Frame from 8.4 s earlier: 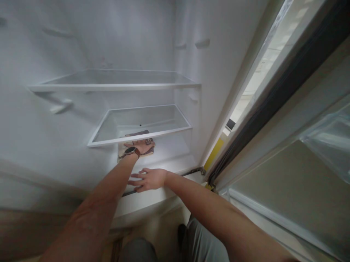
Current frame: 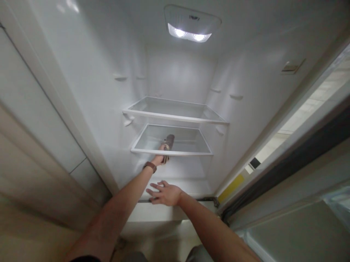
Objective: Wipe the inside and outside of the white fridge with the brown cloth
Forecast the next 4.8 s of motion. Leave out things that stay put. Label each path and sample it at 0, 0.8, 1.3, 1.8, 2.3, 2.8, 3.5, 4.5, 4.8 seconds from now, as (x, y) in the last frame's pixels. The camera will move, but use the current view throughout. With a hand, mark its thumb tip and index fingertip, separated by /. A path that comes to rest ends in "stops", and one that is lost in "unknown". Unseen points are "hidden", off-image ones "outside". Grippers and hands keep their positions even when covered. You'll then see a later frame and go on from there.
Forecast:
brown patterned cloth: (168, 146) (176, 160) stops
left hand: (174, 147)/(177, 148) (150, 177)/(152, 169) (151, 177)/(155, 168) (153, 176)/(155, 167) (154, 176)/(156, 166) (155, 176)/(159, 169) (155, 176)/(159, 169) (155, 176)/(159, 169) (158, 177)/(160, 170)

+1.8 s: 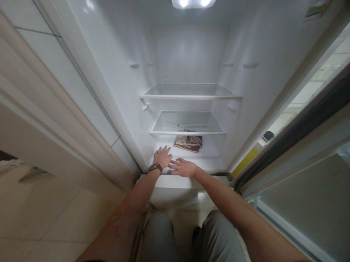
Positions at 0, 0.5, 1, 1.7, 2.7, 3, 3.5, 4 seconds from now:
right hand: (176, 173)/(171, 173) (175, 173)/(171, 173) (175, 173)/(171, 172) (175, 173)/(171, 173) (175, 173)/(171, 173) (176, 174)/(173, 170) (178, 159)/(178, 156) (185, 138)/(185, 138)

